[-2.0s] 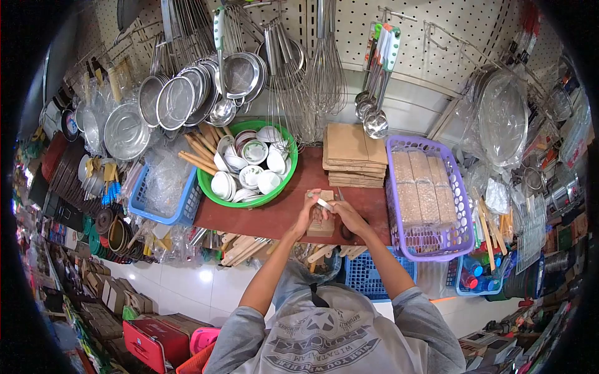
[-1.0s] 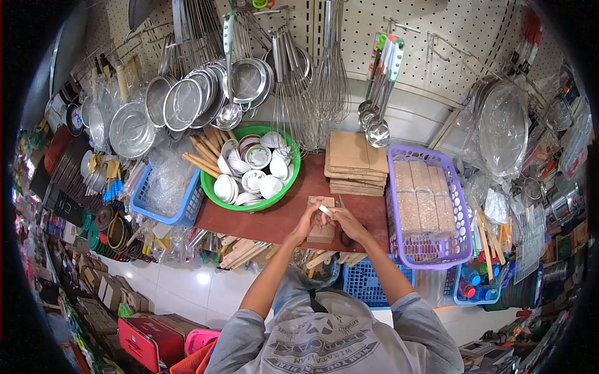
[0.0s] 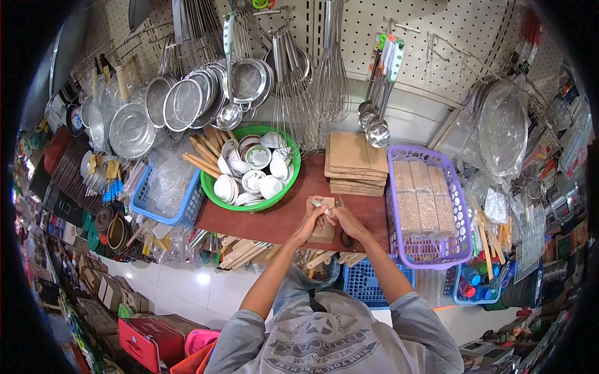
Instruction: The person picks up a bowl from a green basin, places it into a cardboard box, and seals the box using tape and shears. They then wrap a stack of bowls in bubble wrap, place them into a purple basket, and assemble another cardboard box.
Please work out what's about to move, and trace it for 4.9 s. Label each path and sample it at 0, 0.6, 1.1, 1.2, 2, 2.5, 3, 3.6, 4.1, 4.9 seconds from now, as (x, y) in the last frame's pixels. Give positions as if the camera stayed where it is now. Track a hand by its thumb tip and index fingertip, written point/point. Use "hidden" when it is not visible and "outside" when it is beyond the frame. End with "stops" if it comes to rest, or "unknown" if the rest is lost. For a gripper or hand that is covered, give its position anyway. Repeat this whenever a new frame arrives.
left hand: (322, 204)/(321, 199) (320, 203)/(323, 200) (320, 202)/(322, 200) (321, 203)/(322, 200) (321, 203)/(324, 204) (323, 204)/(324, 205) (325, 204)/(325, 208) (319, 199)/(326, 210) (326, 200)/(327, 209) (296, 196)/(312, 202)
right hand: (330, 210)/(337, 223) (329, 214)/(332, 226) (329, 213)/(337, 225) (329, 213)/(337, 226) (330, 214)/(336, 227) (332, 217)/(338, 226) (334, 216)/(338, 228) (337, 217)/(335, 209) (341, 216)/(344, 212) (332, 209)/(331, 208)

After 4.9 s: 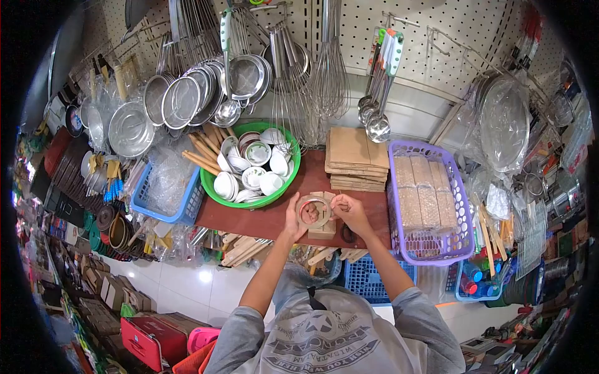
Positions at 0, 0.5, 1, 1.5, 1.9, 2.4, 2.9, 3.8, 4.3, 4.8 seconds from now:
clear tape roll: (314, 211) (311, 213) (309, 212) (305, 207) (309, 208) (308, 206) (307, 204) stops
left hand: (296, 192)/(313, 198) (291, 195)/(306, 196) (306, 230)/(303, 219) (303, 213)/(297, 205) (318, 223)/(303, 200) (318, 223)/(301, 196) (318, 225)/(312, 197) (318, 224)/(319, 197) stops
right hand: (333, 205)/(332, 204) (329, 208)/(329, 208) (328, 209)/(328, 208) (326, 210)/(325, 211) (327, 212)/(325, 213) (328, 207)/(326, 208) (328, 209)/(331, 211) (327, 211)/(332, 213) (331, 213)/(337, 213) (348, 222)/(358, 214)

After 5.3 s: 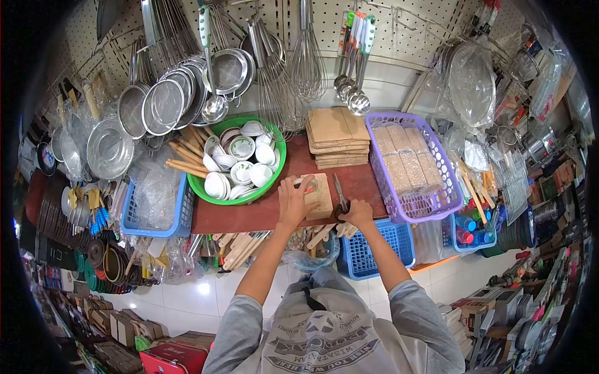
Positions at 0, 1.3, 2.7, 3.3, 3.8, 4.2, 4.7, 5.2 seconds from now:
clear tape roll: (303, 183) (301, 184) (299, 185) (298, 187) (298, 188) (297, 188) (290, 190) (293, 197)
black-handled shears: (342, 200) (330, 180) (336, 215) (320, 215) (315, 215) (314, 215) (316, 215) (331, 209)
left hand: (316, 204)/(312, 176) (315, 203)/(312, 177) (311, 204)/(308, 178) (310, 204)/(307, 179) (308, 206)/(307, 180) (307, 205)/(306, 180) (307, 205)/(297, 182) (308, 207)/(295, 191)
right hand: (340, 217)/(348, 201) (322, 189)/(332, 182) (334, 217)/(335, 232) (318, 213)/(315, 228) (311, 211)/(310, 225) (309, 213)/(310, 226) (312, 212)/(313, 228) (335, 200)/(330, 222)

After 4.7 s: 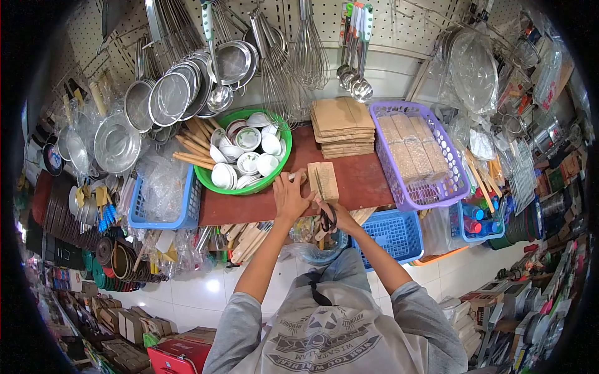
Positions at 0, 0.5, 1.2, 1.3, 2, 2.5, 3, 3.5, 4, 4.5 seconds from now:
clear tape roll: (296, 178) (300, 185) (280, 188) stops
black-handled shears: (323, 202) (325, 172) (324, 152) (334, 161) (342, 168) (325, 146) stops
left hand: (313, 192)/(303, 170) (315, 195)/(302, 179) (316, 191)/(313, 170) (317, 189)/(314, 173) stops
right hand: (318, 199)/(320, 215) (341, 186)/(336, 209) (339, 178)/(342, 196) (340, 186)/(348, 193) (350, 192)/(353, 182) (329, 186)/(331, 182) (324, 181)/(326, 173) (327, 178)/(326, 173) stops

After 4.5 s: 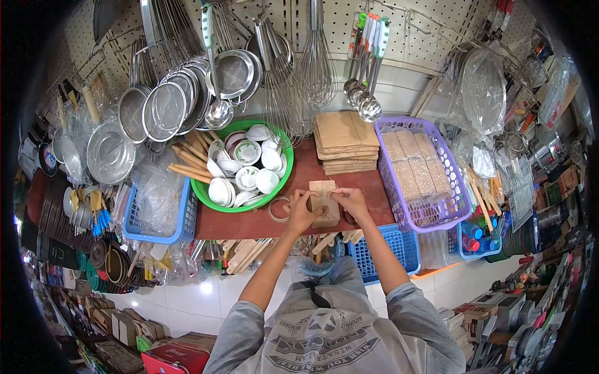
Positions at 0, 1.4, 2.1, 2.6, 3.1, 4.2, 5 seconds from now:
left hand: (321, 211)/(317, 196) (321, 211)/(318, 207) (321, 207)/(317, 205) (325, 214)/(319, 208) (320, 211)/(317, 207) stops
right hand: (330, 194)/(331, 194) (330, 206)/(331, 205) (331, 206)/(329, 206) (329, 207)/(329, 207) (328, 209)/(331, 206) (328, 211)/(330, 202) (330, 207)/(328, 197)

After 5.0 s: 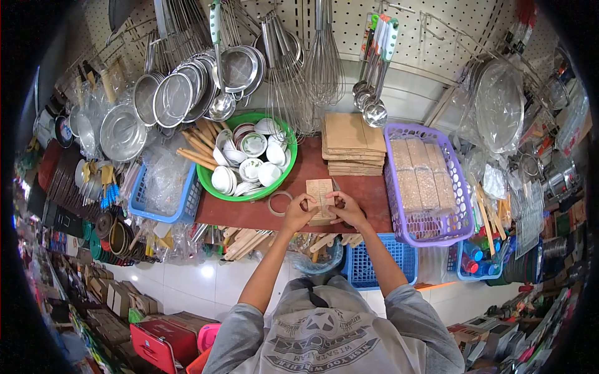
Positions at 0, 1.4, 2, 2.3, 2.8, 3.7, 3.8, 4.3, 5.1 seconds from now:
bubble wrap sheet: (165, 180) (165, 180) (160, 181) (163, 180) (160, 178) (157, 185) (160, 190) (176, 205) (233, 223)
left hand: (317, 209)/(314, 203) (196, 225)/(188, 217) (164, 196)/(157, 188) (174, 200)/(165, 189) (159, 189)/(140, 181) (138, 196)/(130, 191) (139, 195)/(135, 192) (161, 211)/(161, 204) (223, 233)/(220, 221)
right hand: (327, 207)/(326, 198) (207, 219)/(192, 208) (171, 183)/(165, 162) (168, 179)/(163, 158) (171, 164)/(173, 164) (159, 181)/(163, 178) (160, 183)/(162, 179) (175, 194)/(176, 190) (256, 236)/(243, 216)

